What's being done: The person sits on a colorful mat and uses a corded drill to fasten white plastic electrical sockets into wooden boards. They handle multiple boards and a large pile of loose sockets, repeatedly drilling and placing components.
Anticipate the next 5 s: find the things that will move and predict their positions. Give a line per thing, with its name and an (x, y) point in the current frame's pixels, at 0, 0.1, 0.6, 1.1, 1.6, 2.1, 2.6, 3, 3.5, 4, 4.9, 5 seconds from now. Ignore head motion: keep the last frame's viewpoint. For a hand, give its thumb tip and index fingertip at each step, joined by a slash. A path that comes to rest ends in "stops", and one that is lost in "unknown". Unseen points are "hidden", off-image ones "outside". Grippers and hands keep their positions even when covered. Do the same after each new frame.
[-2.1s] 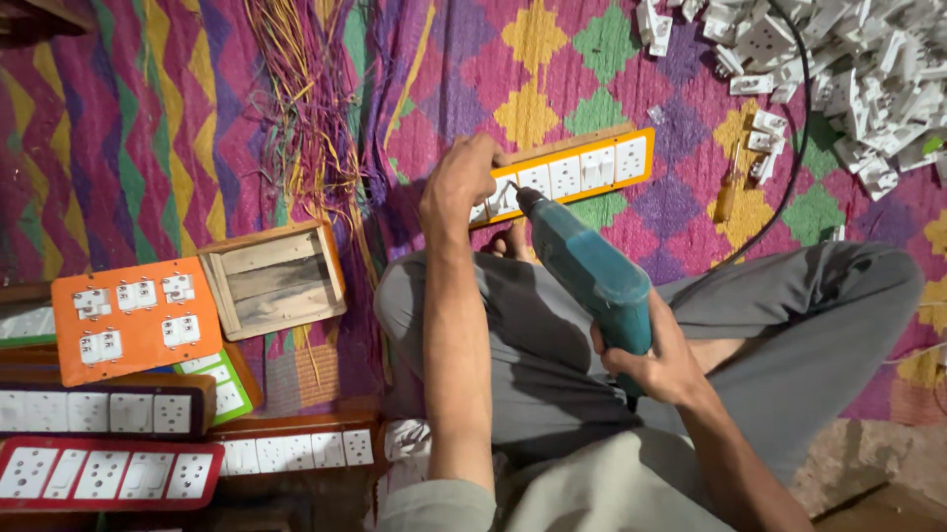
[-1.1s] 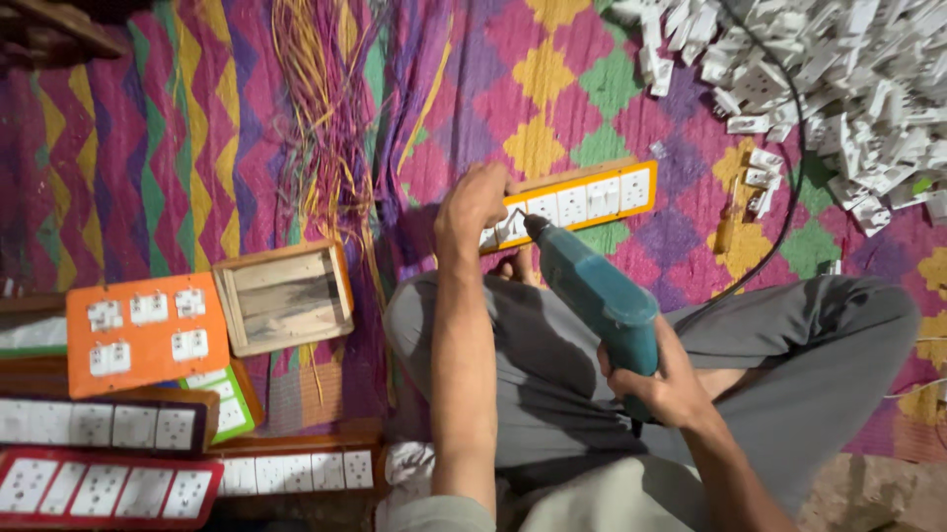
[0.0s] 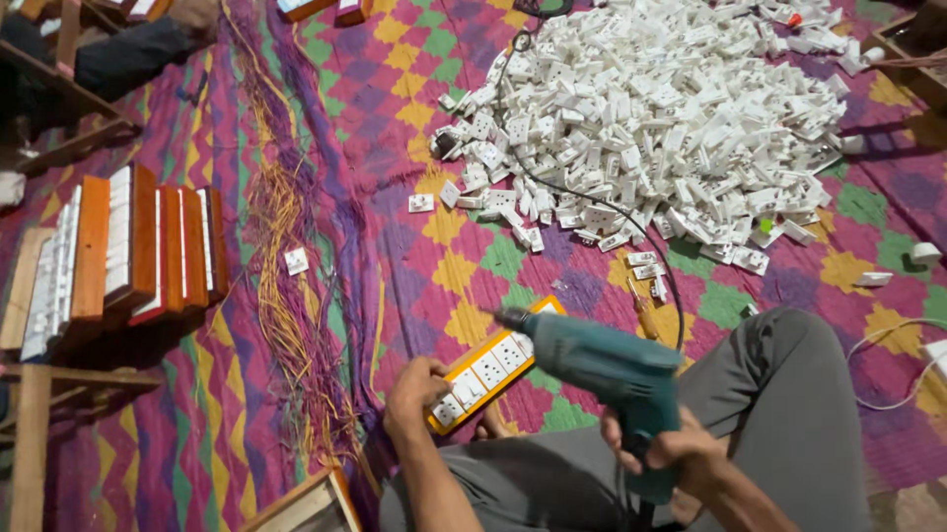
teal corded drill: (610, 369) (644, 371) (594, 419) (561, 434) (535, 424) (534, 426) (538, 426) (544, 430) (548, 428) (535, 420) (548, 412) (542, 410)
yellow-edged socket panel: (494, 365) (492, 372) (498, 379) (500, 368) (510, 367) (515, 370) (521, 367) (519, 359) (521, 364) (521, 359) (514, 348) (507, 350)
left hand: (447, 387)/(446, 377) (444, 386)/(442, 374) (443, 395)/(443, 383) (447, 388)/(441, 381) (454, 388)/(451, 377) (462, 386)/(466, 373) (464, 380)/(470, 368) (460, 378)/(462, 366) (460, 380)/(462, 376) (463, 378)/(470, 370) (443, 376)/(447, 364) (437, 372)/(442, 363)
right hand: (652, 453)/(607, 397) (672, 455)/(625, 408) (629, 486)/(596, 430) (597, 492)/(562, 399) (580, 490)/(540, 402) (576, 487)/(540, 396) (577, 488)/(543, 395) (584, 494)/(545, 406) (579, 487)/(556, 402) (562, 474)/(527, 388) (580, 475)/(559, 421) (585, 481)/(565, 453)

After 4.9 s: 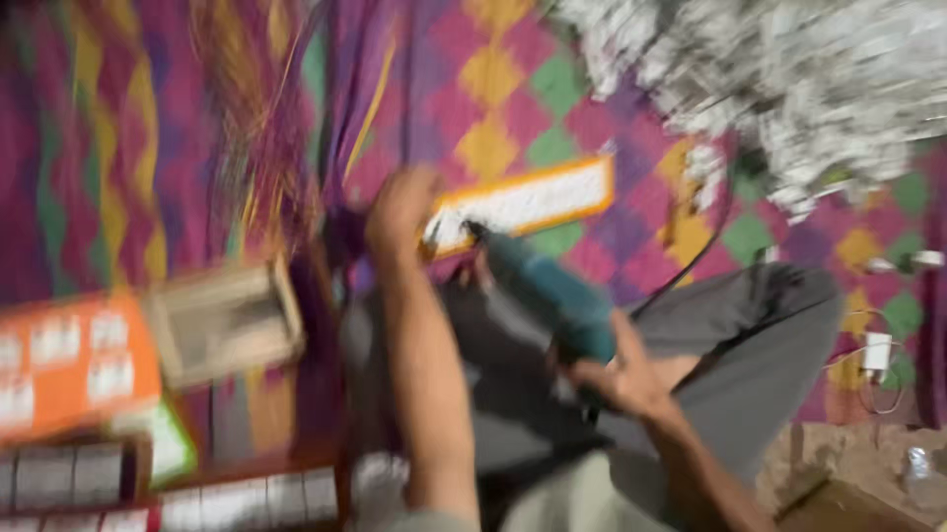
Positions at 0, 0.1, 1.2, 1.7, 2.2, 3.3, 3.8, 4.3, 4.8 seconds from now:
teal corded drill: (555, 300) (544, 294) (554, 285) (699, 339) (687, 392) (657, 297) (729, 279) outside outside
yellow-edged socket panel: (518, 205) (510, 205) (518, 202) (473, 182) (529, 156) (521, 134) (510, 135) (497, 156) (513, 144)
left hand: (425, 205)/(433, 192) (420, 198)/(428, 188) (430, 190)/(437, 182) (441, 102)/(430, 96) (529, 59)/(526, 38) (485, 108)/(480, 87) (463, 111)/(459, 96) (460, 115)/(457, 94) (480, 105)/(472, 82)
right hand: (565, 374)/(561, 313) (565, 380)/(551, 344) (582, 357)/(565, 279) (737, 443)/(665, 375) (716, 479)/(650, 416) (651, 410)/(620, 320) (726, 407)/(711, 264) (934, 463)/outside (896, 453)/(932, 327)

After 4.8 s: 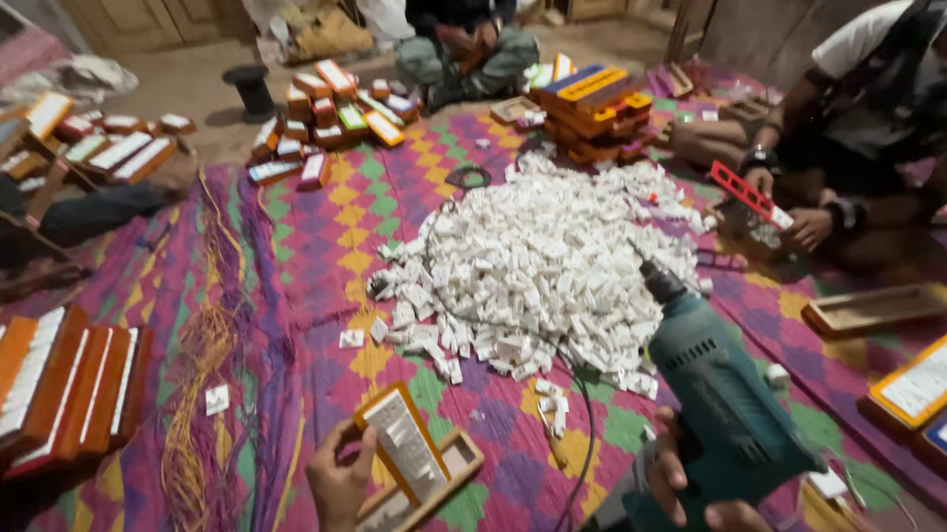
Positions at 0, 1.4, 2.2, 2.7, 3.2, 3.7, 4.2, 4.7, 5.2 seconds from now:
teal corded drill: (719, 396) (508, 469) (483, 458) (513, 438) (621, 383) (688, 390) (722, 388) (695, 396) (611, 420)
yellow-edged socket panel: (404, 446) (404, 435) (400, 427) (405, 432) (405, 433) (395, 440) (388, 445) (387, 446) (394, 437)
left hand: (368, 433)/(360, 422) (379, 425)/(371, 421) (373, 414)/(365, 409) (375, 416)/(368, 410) (371, 419)/(362, 411) (357, 424)/(349, 415) (344, 428)/(339, 417) (345, 425)/(336, 420) (355, 426)/(353, 427)
right hand: (717, 508)/(657, 408) outside/(488, 487) outside/(484, 451) (549, 520)/(511, 432) (655, 463)/(599, 399) (733, 453)/(702, 399) (769, 461)/(751, 399) (738, 464)/(722, 407) (672, 484)/(643, 456)

